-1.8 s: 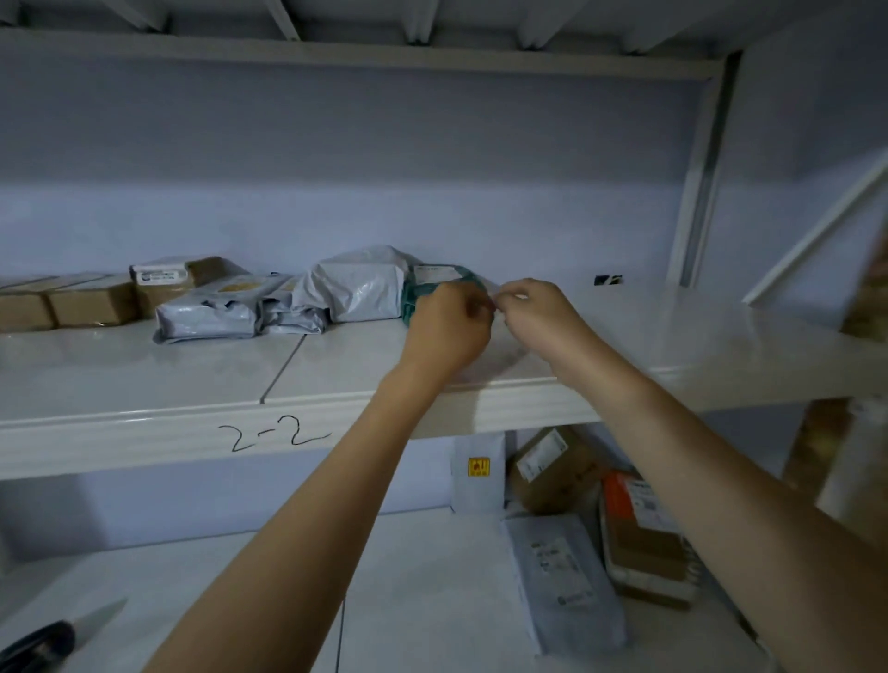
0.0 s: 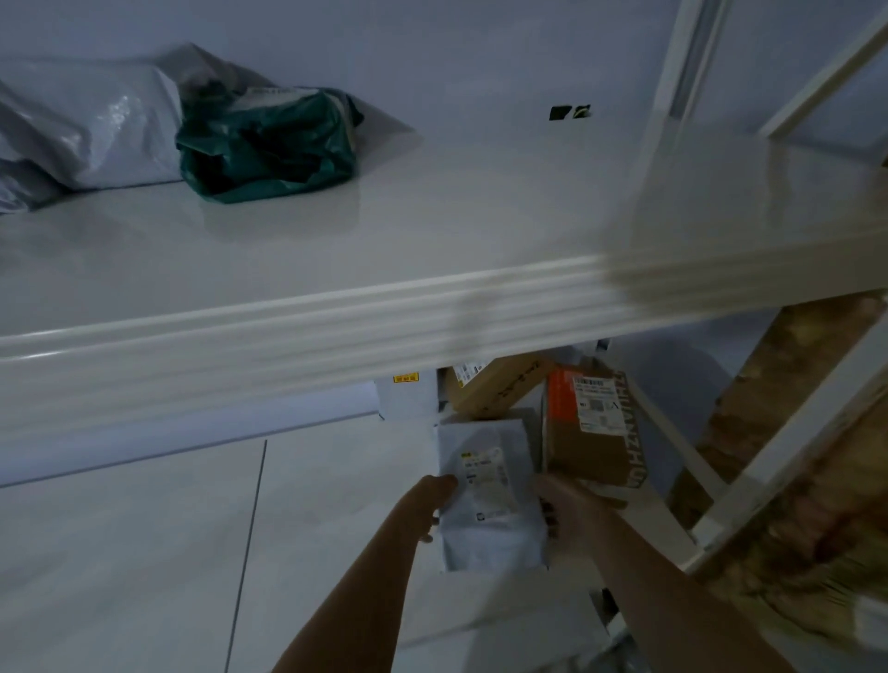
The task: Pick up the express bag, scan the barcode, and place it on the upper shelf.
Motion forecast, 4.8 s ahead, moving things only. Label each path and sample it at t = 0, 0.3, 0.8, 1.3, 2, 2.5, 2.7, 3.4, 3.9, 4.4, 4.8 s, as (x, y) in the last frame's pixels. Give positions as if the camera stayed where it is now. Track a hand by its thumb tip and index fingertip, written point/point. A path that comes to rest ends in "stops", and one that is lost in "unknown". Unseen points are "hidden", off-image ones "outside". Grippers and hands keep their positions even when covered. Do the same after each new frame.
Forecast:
wide flat gray express bag: (490, 494) (488, 506) (437, 521) (222, 597) outside outside outside outside outside outside outside
left hand: (462, 480)/(450, 491) (449, 502)/(442, 513) (402, 543)/(400, 533) (168, 610)/(179, 585) outside outside outside outside outside outside outside
right hand: (525, 492)/(522, 502) (516, 492)/(518, 505) (458, 524)/(451, 525) (218, 602)/(235, 567) outside outside outside outside outside outside outside

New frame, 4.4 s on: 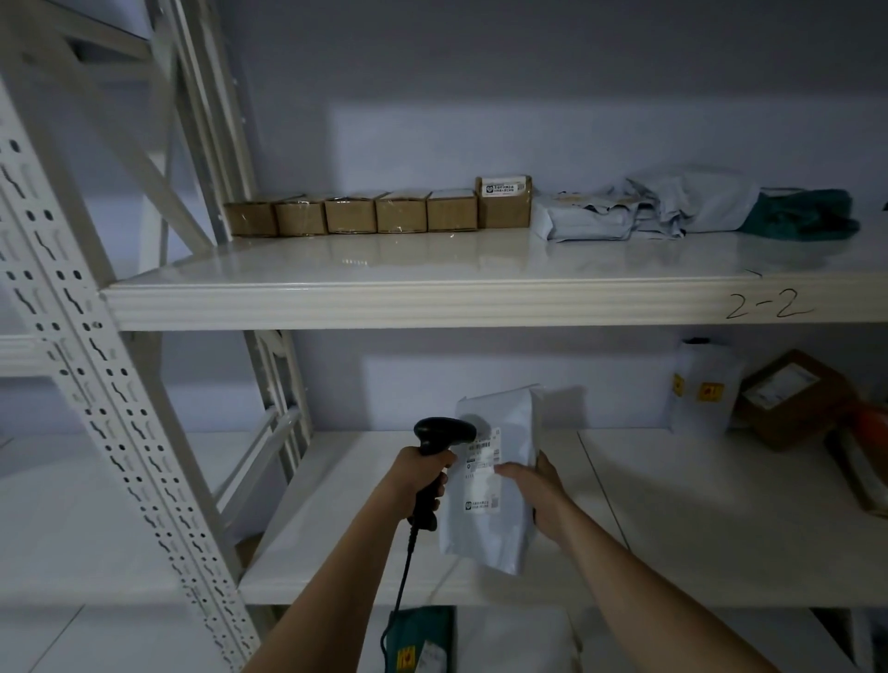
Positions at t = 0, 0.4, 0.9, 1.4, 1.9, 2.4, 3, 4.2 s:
wide flat gray express bag: (490, 480) (493, 473) (494, 469) (493, 468) (489, 462) (490, 453) (490, 450) (504, 467)
black handheld barcode scanner: (436, 468) (439, 470) (441, 468) (439, 461) (435, 459) (435, 447) (436, 444) (409, 503)
left hand: (453, 461)/(450, 469) (457, 465)/(452, 472) (461, 462)/(454, 469) (456, 457)/(453, 462) (452, 453)/(452, 458) (451, 442)/(450, 447) (453, 439)/(452, 444) (421, 504)/(403, 514)
right hand: (494, 468)/(505, 453) (495, 459)/(509, 448) (496, 456)/(510, 445) (494, 454)/(506, 442) (493, 450)/(506, 438) (489, 442)/(504, 433) (492, 440)/(504, 429) (505, 460)/(517, 451)

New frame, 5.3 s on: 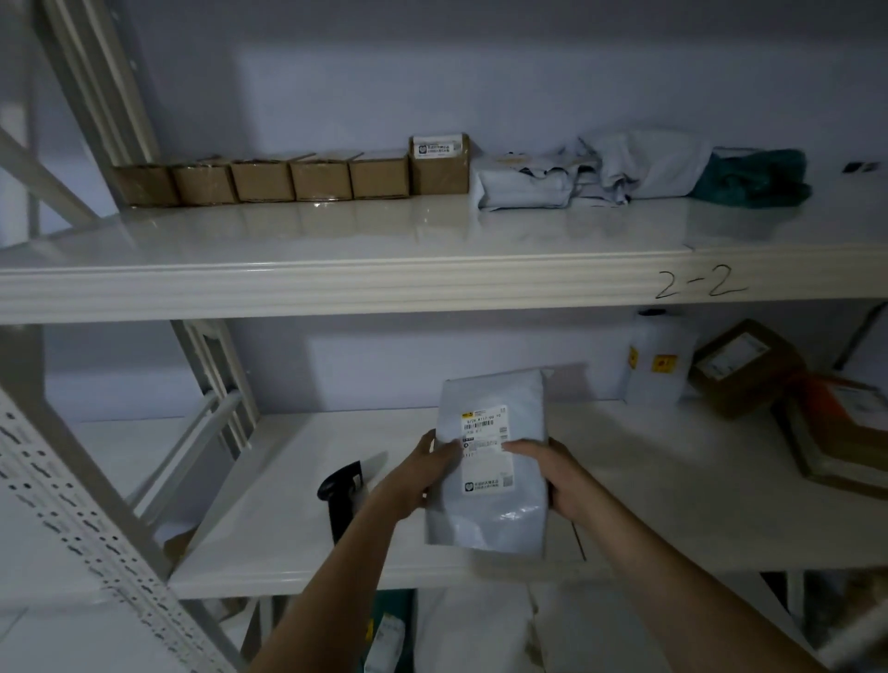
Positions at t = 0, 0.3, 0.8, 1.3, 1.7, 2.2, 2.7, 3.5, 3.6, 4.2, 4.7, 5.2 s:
wide flat gray express bag: (490, 462) (528, 461) (605, 473) (852, 463) outside outside outside (869, 187) (852, 183) (796, 174) (843, 167) (847, 174)
left hand: (461, 441)/(447, 434) (500, 447)/(484, 442) (547, 447)/(536, 428) (799, 425)/(733, 363) outside outside outside (874, 174)/(859, 172) (850, 169)/(840, 166) (788, 161)/(784, 151) (860, 148)/(846, 145) outside
right hand: (502, 451)/(500, 441) (564, 423)/(570, 430) (666, 442)/(650, 453) outside outside outside outside outside outside (862, 170)/(861, 170) outside outside

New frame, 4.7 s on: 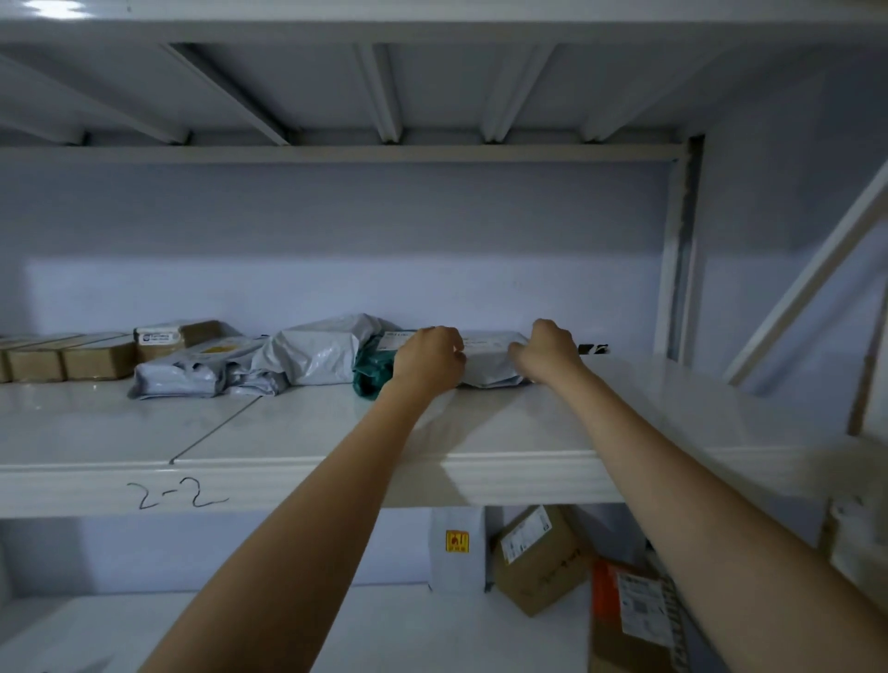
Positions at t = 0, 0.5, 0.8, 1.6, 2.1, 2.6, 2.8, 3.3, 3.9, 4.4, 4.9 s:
narrow gray express bag with yellow stickers: (457, 548) (457, 548) (457, 548) (457, 548) (456, 540) (458, 551) (448, 579) (381, 622) outside outside (146, 659)
left hand: (455, 351)/(459, 345) (488, 532)/(509, 554) (423, 562)/(443, 559) (412, 542)/(424, 555) (417, 505)/(427, 521) (431, 539)/(431, 542) (421, 568)/(419, 566) (365, 586)/(373, 590) outside outside outside
right hand: (512, 345)/(528, 351) (501, 517)/(492, 538) (483, 560)/(495, 575) (487, 529)/(475, 540) (481, 490)/(475, 512) (465, 523)/(464, 532) (453, 557)/(452, 561) (380, 598)/(382, 602) outside/(147, 669) (81, 646)/(108, 642) (108, 631)/(130, 631)

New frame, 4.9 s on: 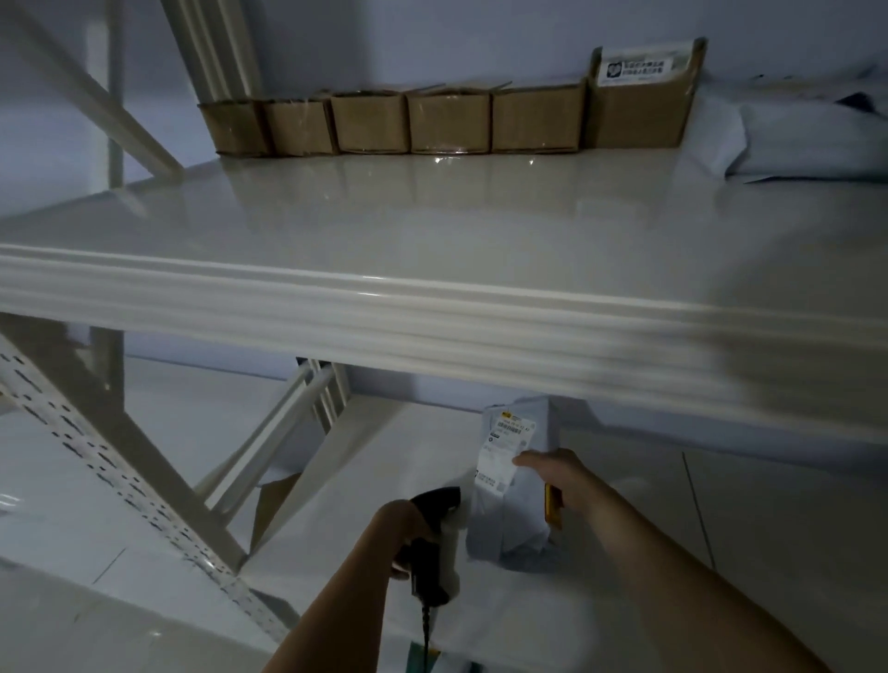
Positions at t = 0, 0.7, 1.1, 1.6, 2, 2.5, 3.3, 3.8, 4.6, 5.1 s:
narrow gray express bag with yellow stickers: (515, 482) (500, 513) (510, 518) (519, 526) (520, 530) (519, 533) (516, 532) (538, 533) outside hidden
black handheld barcode scanner: (429, 541) (410, 486) (433, 450) (445, 452) (447, 455) (436, 467) (426, 519) (419, 495) stops
left hand: (438, 541)/(418, 552) (410, 503)/(409, 502) (438, 462)/(439, 461) (448, 473)/(454, 471) (449, 480)/(457, 477) (439, 497)/(436, 492) (421, 523)/(407, 531) (448, 481)/(440, 469) outside unknown
right hand: (512, 464)/(519, 464) (500, 489)/(521, 485) (506, 491)/(520, 484) (515, 498)/(529, 487) (519, 505)/(533, 493) (520, 507)/(536, 498) (525, 509)/(537, 507) (560, 493)/(605, 505) outside unknown

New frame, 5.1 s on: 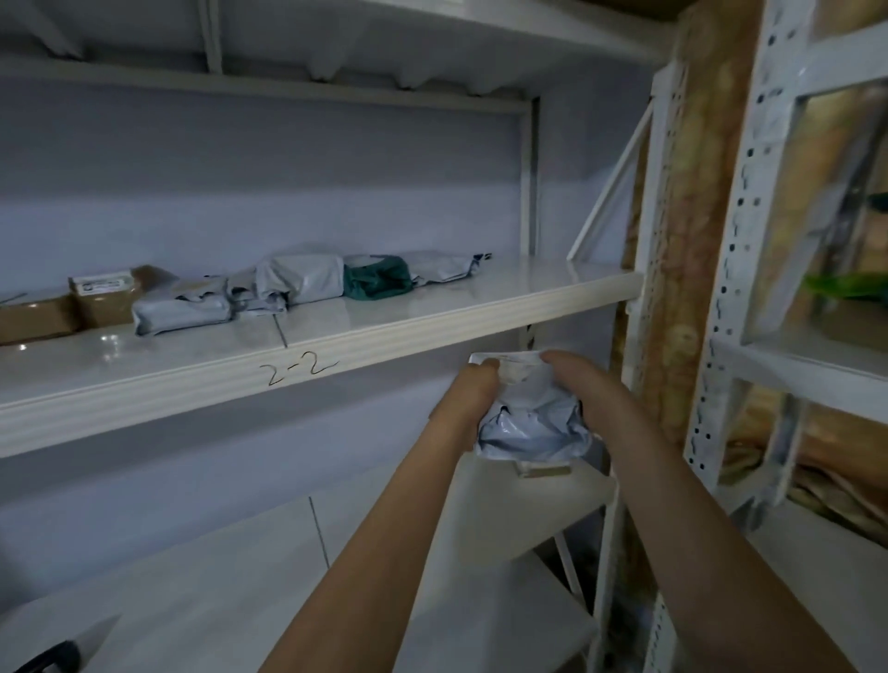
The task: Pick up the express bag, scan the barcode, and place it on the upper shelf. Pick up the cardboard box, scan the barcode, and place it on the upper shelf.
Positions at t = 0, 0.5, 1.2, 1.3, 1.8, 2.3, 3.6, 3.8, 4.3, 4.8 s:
narrow gray express bag with yellow stickers: (529, 408) (562, 289) (547, 274) (543, 271) (532, 265) (515, 261) (492, 258) stops
left hand: (490, 361)/(498, 376) (531, 260)/(534, 267) (525, 262)/(527, 267) (537, 258)/(537, 265) (529, 263)/(518, 262) (501, 257)/(502, 257) (486, 238)/(485, 236) (501, 250)/(518, 248) (533, 354)/(554, 351) (498, 430)/(503, 434)
right hand: (536, 354)/(531, 377) (584, 250)/(578, 257) (557, 246)/(552, 250) (550, 252)/(544, 260) (534, 257)/(541, 256) (518, 248)/(521, 253) (504, 218)/(505, 210) (525, 218)/(515, 214) (551, 323)/(544, 328) (563, 402)/(557, 406)

